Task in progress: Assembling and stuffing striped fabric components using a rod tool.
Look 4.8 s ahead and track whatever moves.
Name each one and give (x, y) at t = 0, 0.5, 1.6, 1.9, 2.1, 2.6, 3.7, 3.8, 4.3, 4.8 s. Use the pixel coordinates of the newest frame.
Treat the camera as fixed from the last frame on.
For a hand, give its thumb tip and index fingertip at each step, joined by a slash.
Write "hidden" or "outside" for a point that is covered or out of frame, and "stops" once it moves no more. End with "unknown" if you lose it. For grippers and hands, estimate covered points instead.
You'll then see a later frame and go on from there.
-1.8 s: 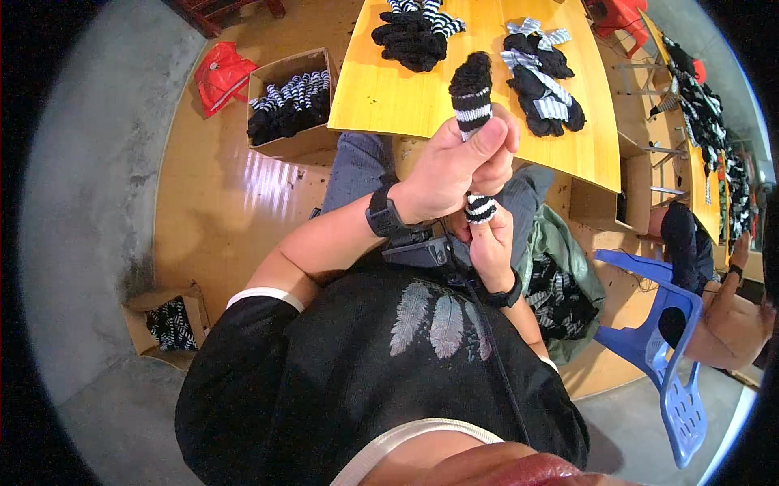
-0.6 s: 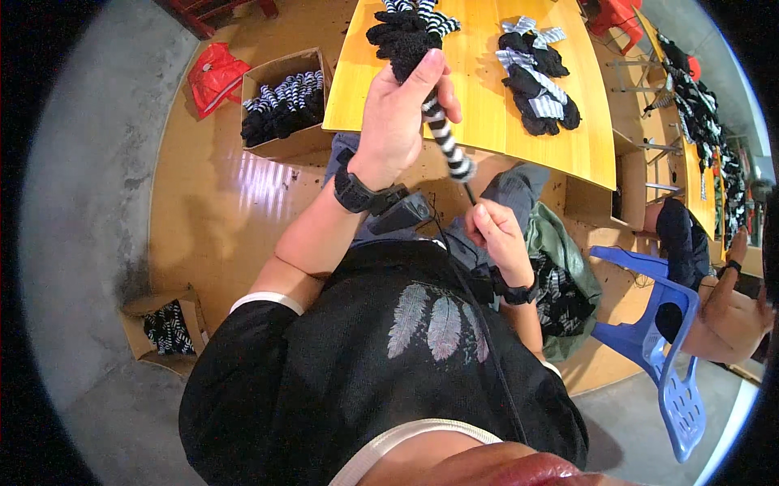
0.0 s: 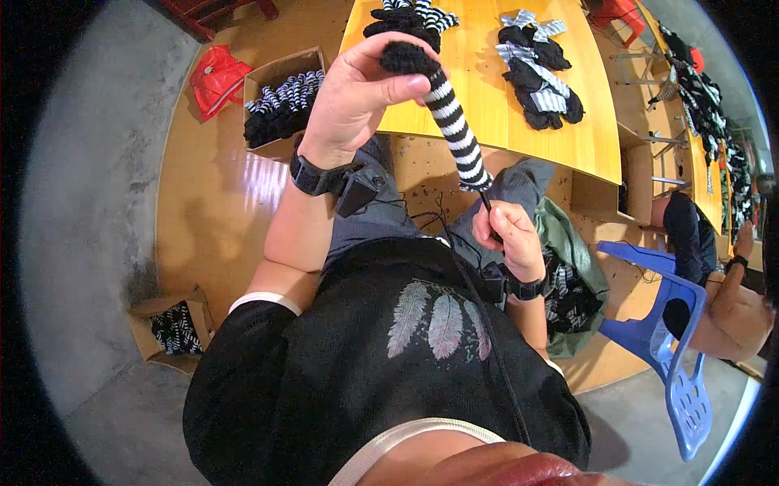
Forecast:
black knit hand with striped sleeve: (446, 107) (471, 145) (440, 113) (438, 127) (444, 144) (460, 161) (478, 172) (471, 174) (474, 169) (465, 156)
thin black rod tool: (483, 198) hidden (492, 206) (501, 213) hidden hidden hidden hidden hidden hidden
left hand: (419, 79)/(428, 53) (465, 151)/(474, 116) (423, 99)/(414, 57) (427, 120)/(432, 89) (440, 153)/(443, 122) (467, 180)/(471, 160) (440, 145)/(440, 136) (431, 135)/(437, 127) (455, 155)/(462, 142) (441, 147)/(453, 137)
right hand: (497, 209)/(488, 240) (492, 212)/(483, 238) (499, 215)/(492, 239) (507, 222)/(508, 245) (508, 224)/(512, 246) (494, 212)/(493, 232) (520, 231)/(528, 244) (522, 234)/(530, 245) (499, 231)/(492, 251) (498, 217)/(486, 245)

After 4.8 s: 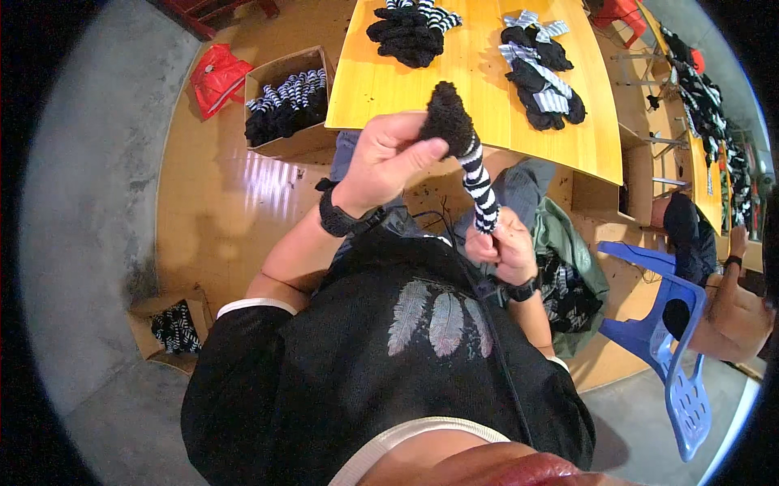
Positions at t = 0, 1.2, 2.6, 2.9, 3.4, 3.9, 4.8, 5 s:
black knit hand with striped sleeve: (469, 156) (481, 149) (469, 158) (444, 136) (461, 143) (463, 151) (451, 154) (445, 139)
left hand: (445, 146)/(457, 137) (456, 144)/(448, 144) (474, 154)/(462, 158) (409, 97)/(426, 115) (441, 119)/(443, 142) (438, 118)/(445, 91) (465, 129)/(465, 157) (443, 106)/(450, 130)
right hand: (501, 217)/(489, 245) (503, 208)/(499, 227) (480, 211)/(476, 228) (476, 208)/(474, 226) (480, 200)/(472, 218) (504, 218)/(492, 239) (471, 198)/(471, 214) (484, 207)/(487, 225)

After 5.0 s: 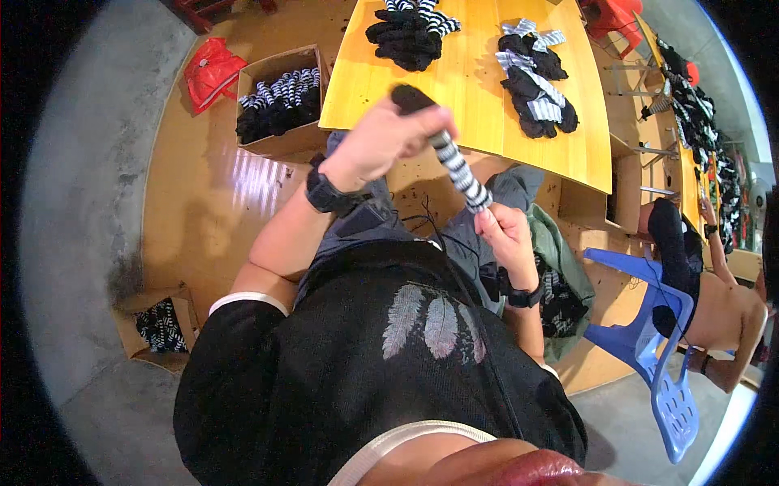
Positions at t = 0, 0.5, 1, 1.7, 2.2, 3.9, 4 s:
black knit hand with striped sleeve: (442, 143) (419, 96) (453, 152) (445, 81) (424, 24) hidden hidden
thin black rod tool: hidden (502, 168) (528, 121) (565, 158) (576, 162) (576, 121) (576, 124)
bunch of black knit hands with striped sleeves: (410, 34) (410, 34) (410, 34) (410, 34) (410, 34) (286, 106) (286, 107)
left hand: (443, 111)/(448, 135) (377, 75)/(390, 89) (447, 122)/(458, 136) (431, 60)/(435, 54) (398, 31)/(400, 28) (264, 99)/(238, 89) (278, 102)/(251, 90)
right hand: (477, 213)/(479, 230) (513, 195)/(503, 217) (487, 156)/(485, 133) (531, 180)/(521, 186) (542, 193)/(534, 190) (582, 154)/(585, 149) (586, 158)/(589, 153)

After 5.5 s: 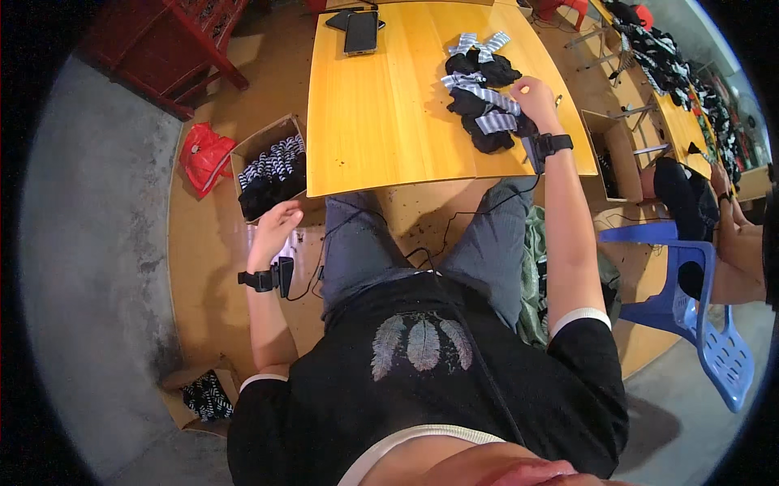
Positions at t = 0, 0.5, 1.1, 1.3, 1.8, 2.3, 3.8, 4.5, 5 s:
black knit piece with pale striped sleeve: (489, 97) (477, 71) (438, 195) (433, 211) (436, 201) (444, 203) (441, 205) (427, 199) (429, 192)
left hand: (295, 213)/(295, 205) (432, 193)/(436, 179) (429, 175)/(431, 166) (432, 187)/(430, 171) (428, 196)/(433, 194) (432, 199)/(442, 202) (430, 201)/(432, 198) (425, 204)/(425, 203) (429, 209)/(430, 206)
right hand: (509, 94)/(510, 88) (502, 79)/(503, 72) (453, 190)/(458, 174) (445, 198)/(450, 193) (434, 213)/(441, 211) (447, 194)/(452, 189) (446, 209)/(449, 193) (426, 223)/(432, 213) (439, 216)/(453, 215)

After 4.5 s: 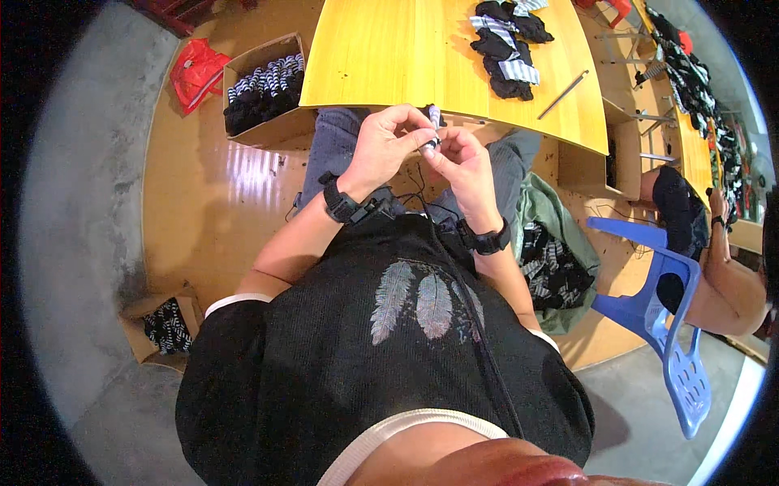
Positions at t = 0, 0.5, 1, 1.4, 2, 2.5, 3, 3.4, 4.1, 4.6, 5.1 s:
black knit piece with pale striped sleeve: (432, 129) (435, 121) (428, 139) (442, 132) (430, 121) (435, 127) (428, 150) (452, 124) (434, 134) (431, 158) (432, 153)
left hand: (428, 133)/(429, 132) (431, 140)/(433, 137) (421, 125)/(425, 125) (436, 140)/(440, 136) (449, 154)/(450, 149) (440, 143)/(440, 141) (426, 131)/(429, 131) (435, 128)/(437, 129) (423, 117)/(431, 117) (432, 127)/(436, 131) (427, 124)/(428, 127)
right hand: (426, 154)/(434, 145) (442, 149)/(457, 151) (437, 152)/(440, 134) (450, 142)/(447, 126) (459, 141)/(464, 136) (452, 148)/(449, 125) (430, 171)/(420, 165) (443, 151)/(448, 143) (446, 140)/(451, 140) (445, 155)/(447, 150) (440, 148)/(448, 150)

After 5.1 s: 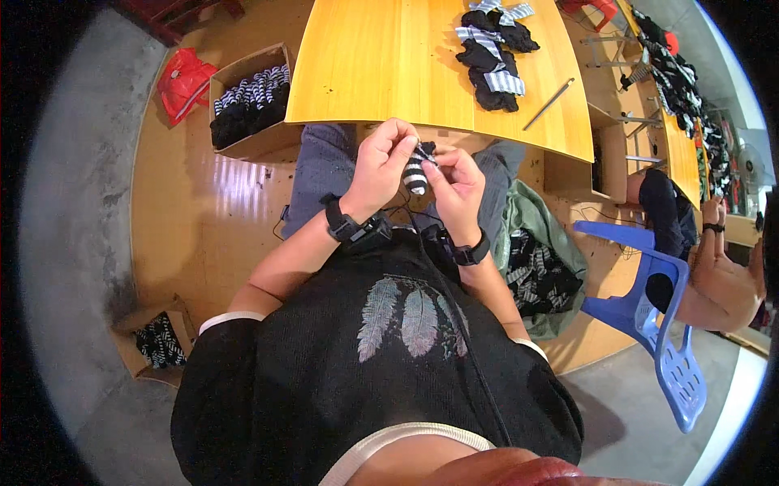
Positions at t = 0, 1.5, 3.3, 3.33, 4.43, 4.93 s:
thin black rod tool: (549, 104) (558, 108) (420, 136) (419, 135) (412, 139) (408, 135)
black knit piece with pale striped sleeve: (417, 168) (381, 92) (395, 63) (395, 63) (367, 63) (383, 62)
left hand: (412, 139)/(413, 142) (376, 55)/(384, 70) (415, 52)/(422, 57) (413, 50)/(423, 55) (344, 21)/(375, 46) (392, 44)/(407, 62)
right hand: (425, 163)/(433, 164) (555, 132)/(555, 137) (439, 180)/(425, 187) (438, 180)/(423, 184) (436, 180)/(427, 194) (424, 163)/(410, 179)

